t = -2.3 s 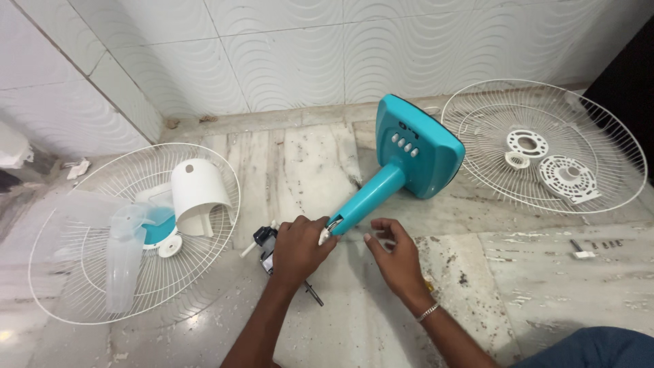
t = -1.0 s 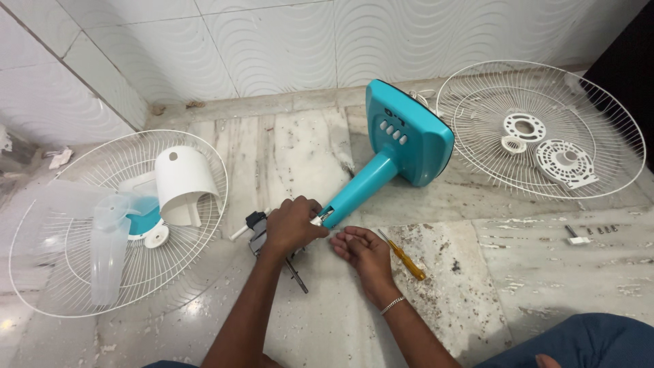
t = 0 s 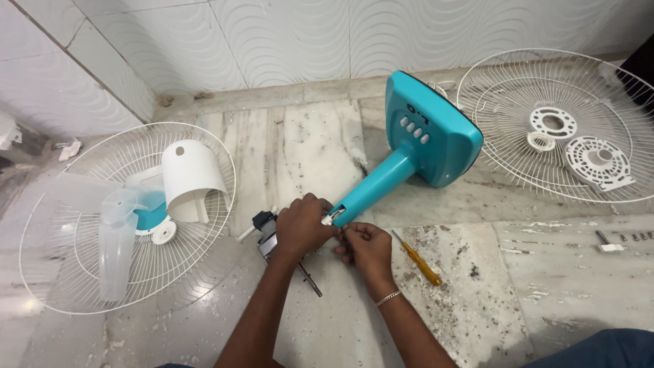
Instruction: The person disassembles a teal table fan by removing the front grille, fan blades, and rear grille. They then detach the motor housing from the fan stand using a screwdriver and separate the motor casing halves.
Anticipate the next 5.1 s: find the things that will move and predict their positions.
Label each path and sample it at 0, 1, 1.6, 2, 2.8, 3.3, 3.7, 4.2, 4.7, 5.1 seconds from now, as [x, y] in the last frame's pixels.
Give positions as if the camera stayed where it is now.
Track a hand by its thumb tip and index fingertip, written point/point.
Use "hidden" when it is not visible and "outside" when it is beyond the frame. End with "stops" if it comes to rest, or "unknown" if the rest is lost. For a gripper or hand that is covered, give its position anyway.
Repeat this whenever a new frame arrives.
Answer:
teal fan stand with motor: [394, 169] [392, 171] [398, 171] [399, 168] [406, 189] [402, 181] stops
yellow-handled screwdriver: [418, 260] [418, 260] [413, 253] [418, 225] [407, 220] [405, 202] [374, 202] [336, 202] [335, 218] [320, 224]
left hand: [337, 233]/[329, 212] [331, 232]/[325, 214] [335, 233]/[328, 207] [335, 232]/[330, 215] [339, 235]/[326, 207] [348, 247]/[324, 197] [348, 248]/[325, 202] [343, 248]/[328, 194] [344, 245]/[330, 199] [344, 241]/[329, 198]
right hand: [346, 227]/[343, 231] [392, 207]/[392, 207] [420, 268]/[425, 260] [412, 240]/[416, 229] [403, 229]/[405, 218] [414, 215]/[414, 200] [394, 203]/[398, 195] [369, 202]/[372, 199] [353, 213]/[362, 207] [343, 220]/[355, 213]

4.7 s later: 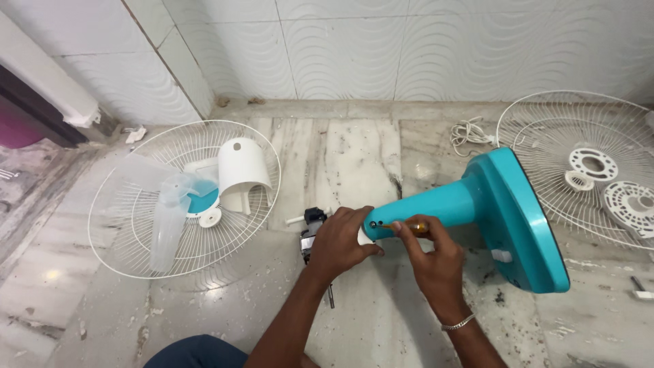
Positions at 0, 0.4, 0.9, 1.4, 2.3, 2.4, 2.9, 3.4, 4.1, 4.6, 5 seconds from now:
yellow-handled screwdriver: [411, 226] [403, 230] [386, 230] [385, 221] [382, 219] [388, 221] [387, 219] [385, 217] [379, 217] [381, 218] [392, 218]
right hand: [398, 226]/[406, 222] [388, 231]/[400, 226] [368, 221]/[393, 238] [370, 223]/[385, 209] [370, 220]/[386, 222] [372, 215]/[397, 226] [370, 225]/[376, 214] [378, 224]/[376, 205] [373, 223]/[376, 205] [370, 223]/[381, 214] [384, 218]/[388, 208]

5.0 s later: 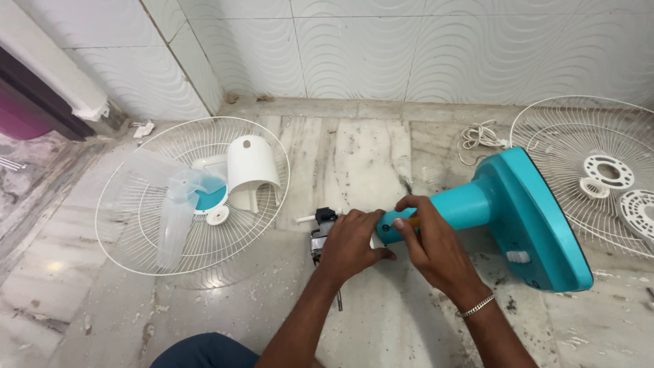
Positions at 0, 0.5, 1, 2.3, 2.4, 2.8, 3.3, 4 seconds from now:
yellow-handled screwdriver: [410, 222] [400, 222] [401, 227] [399, 225] [392, 227] [394, 226] [400, 225] [403, 226]
right hand: [399, 222]/[403, 212] [392, 230]/[399, 215] [382, 231]/[391, 209] [390, 230]/[386, 203] [391, 233]/[382, 204] [385, 226]/[391, 215] [400, 233]/[396, 203] [382, 220]/[402, 224]

